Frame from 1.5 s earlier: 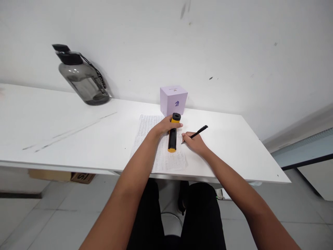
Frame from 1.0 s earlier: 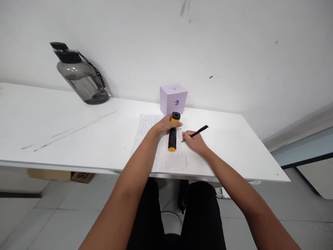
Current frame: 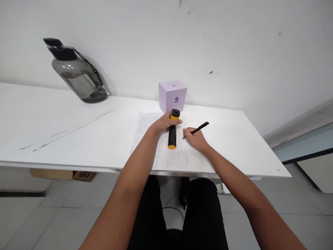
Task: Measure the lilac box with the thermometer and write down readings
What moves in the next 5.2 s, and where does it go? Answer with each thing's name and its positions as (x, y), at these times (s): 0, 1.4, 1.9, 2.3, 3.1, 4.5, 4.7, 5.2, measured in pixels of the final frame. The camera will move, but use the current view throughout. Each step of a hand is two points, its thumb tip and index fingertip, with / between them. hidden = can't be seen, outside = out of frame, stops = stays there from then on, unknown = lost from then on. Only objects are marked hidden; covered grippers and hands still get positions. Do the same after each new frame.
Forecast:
yellow and black infrared thermometer: (173, 128) (173, 129) (174, 128) (175, 128) (185, 125) (186, 120) (177, 117) (176, 112)
black pen: (196, 130) (199, 132) (187, 128) (193, 121) (197, 117) stops
left hand: (181, 123)/(178, 118) (182, 122)/(179, 118) (184, 122)/(177, 118) (183, 121)/(177, 118) (182, 108)/(186, 110) (168, 117)/(162, 109) (156, 112)/(156, 111) (162, 111)/(166, 113)
right hand: (183, 129)/(184, 137) (187, 125)/(184, 131) (196, 127)/(193, 121) (201, 125)/(199, 119) (188, 124)/(182, 133) (186, 115)/(188, 114) (178, 112)/(179, 112) (169, 113)/(170, 114)

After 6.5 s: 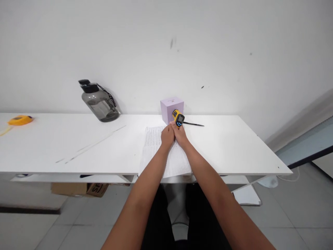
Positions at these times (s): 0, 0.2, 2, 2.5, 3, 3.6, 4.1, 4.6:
black pen: (193, 124) (194, 124) (197, 141) stops
left hand: (172, 122)/(176, 130) (169, 121)/(177, 130) (174, 120)/(177, 122) (174, 120)/(177, 123) unknown
right hand: (171, 121)/(171, 124) (185, 121)/(183, 123) (183, 142)/(188, 150) stops

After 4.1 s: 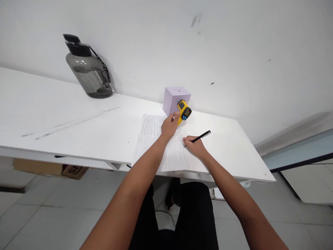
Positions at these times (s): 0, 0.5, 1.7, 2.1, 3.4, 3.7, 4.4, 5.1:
black pen: (198, 138) (198, 138) (198, 138) (205, 142) (184, 126) stops
right hand: (183, 138)/(188, 146) (184, 138)/(190, 146) (184, 139)/(192, 145) (191, 131)/(190, 135) (187, 121)/(187, 114) (186, 121)/(187, 113) (186, 121)/(190, 110) (190, 121)/(189, 112)

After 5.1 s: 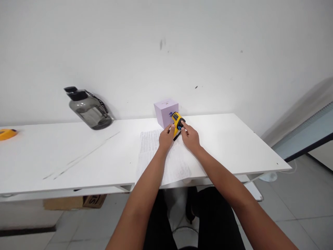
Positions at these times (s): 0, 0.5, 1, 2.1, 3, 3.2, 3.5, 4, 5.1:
yellow and black infrared thermometer: (177, 124) (177, 124) (177, 123) (175, 122) (175, 122) (175, 121) (175, 121) (175, 124) (168, 123)
black pen: (178, 135) (178, 135) (178, 135) (178, 135) (180, 133) (181, 131) (179, 135) (183, 133) (188, 122)
right hand: (183, 128)/(180, 120) (183, 129)/(180, 121) (185, 131)/(180, 120) (183, 131)/(180, 120) (185, 134)/(180, 130) (185, 133)/(182, 130) (183, 134)/(181, 132) (187, 134)/(186, 135) (190, 127)/(189, 127)

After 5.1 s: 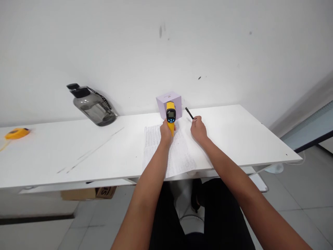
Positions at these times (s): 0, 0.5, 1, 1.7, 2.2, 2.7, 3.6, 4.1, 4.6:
black pen: (191, 115) (201, 137) (197, 136) stops
right hand: (193, 120)/(192, 120) (190, 133)/(189, 142) (185, 137)/(191, 145) (185, 138)/(192, 145) (185, 137)/(193, 144) (185, 138)/(192, 145) (186, 136)/(192, 143) (186, 136)/(193, 143) (186, 138)/(196, 142)

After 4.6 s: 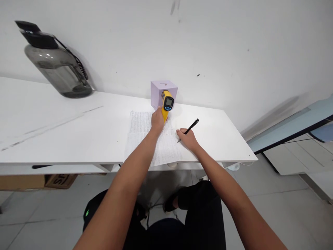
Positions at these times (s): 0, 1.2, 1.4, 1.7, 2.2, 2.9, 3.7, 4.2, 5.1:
left hand: (159, 105)/(165, 113) (171, 109)/(166, 112) unknown
right hand: (177, 131)/(185, 136) (185, 121)/(176, 131) (184, 121)/(176, 130) (184, 121)/(177, 130) (179, 125)/(180, 137) (176, 131)/(181, 139) stops

